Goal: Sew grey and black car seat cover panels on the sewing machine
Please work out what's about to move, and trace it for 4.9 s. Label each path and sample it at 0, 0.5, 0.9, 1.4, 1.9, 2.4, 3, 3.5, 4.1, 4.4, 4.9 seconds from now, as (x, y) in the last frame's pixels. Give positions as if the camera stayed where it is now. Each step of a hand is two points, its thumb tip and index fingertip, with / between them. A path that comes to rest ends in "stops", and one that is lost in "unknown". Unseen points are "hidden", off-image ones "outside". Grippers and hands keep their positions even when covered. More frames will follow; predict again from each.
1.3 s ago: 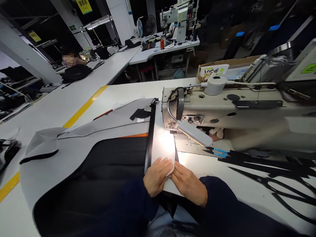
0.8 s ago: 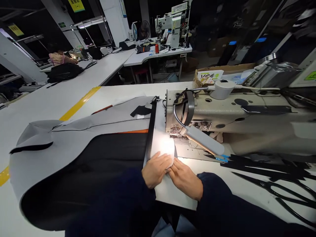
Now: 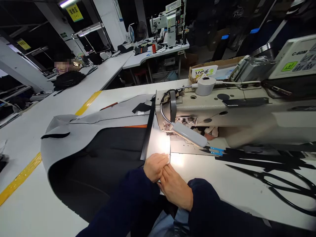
grey and black seat cover: (101, 146) (106, 136) (105, 134) (105, 134) (97, 144) (97, 144) (97, 144) (97, 144) (105, 136) stops
short black fabric strip: hidden hidden hidden hidden (233, 154) (191, 183) (182, 183) (168, 159) (168, 139) (168, 140) (156, 136)
large black scissors: (271, 180) (271, 180) (271, 180) (271, 180) (271, 180) (271, 180) (271, 180) (271, 180) (271, 180) (271, 180) (265, 177)
left hand: (164, 162)/(171, 159) (163, 149)/(170, 148) (164, 142)/(169, 141) (165, 153)/(170, 149) (162, 159)/(169, 153) (189, 167)/(190, 170) (184, 173)/(186, 174) (169, 163)/(169, 165) (164, 137)/(165, 140) (164, 133)/(163, 137) (167, 148)/(171, 141)
right hand: (156, 182)/(156, 170) (157, 166)/(156, 157) (159, 161)/(156, 151) (245, 168)/(239, 163) (239, 161)/(239, 165) (197, 208)/(188, 205) (183, 183)/(187, 191) (179, 172)/(178, 176) (168, 150)/(167, 150) (167, 151)/(164, 149) (290, 192)/(279, 175)

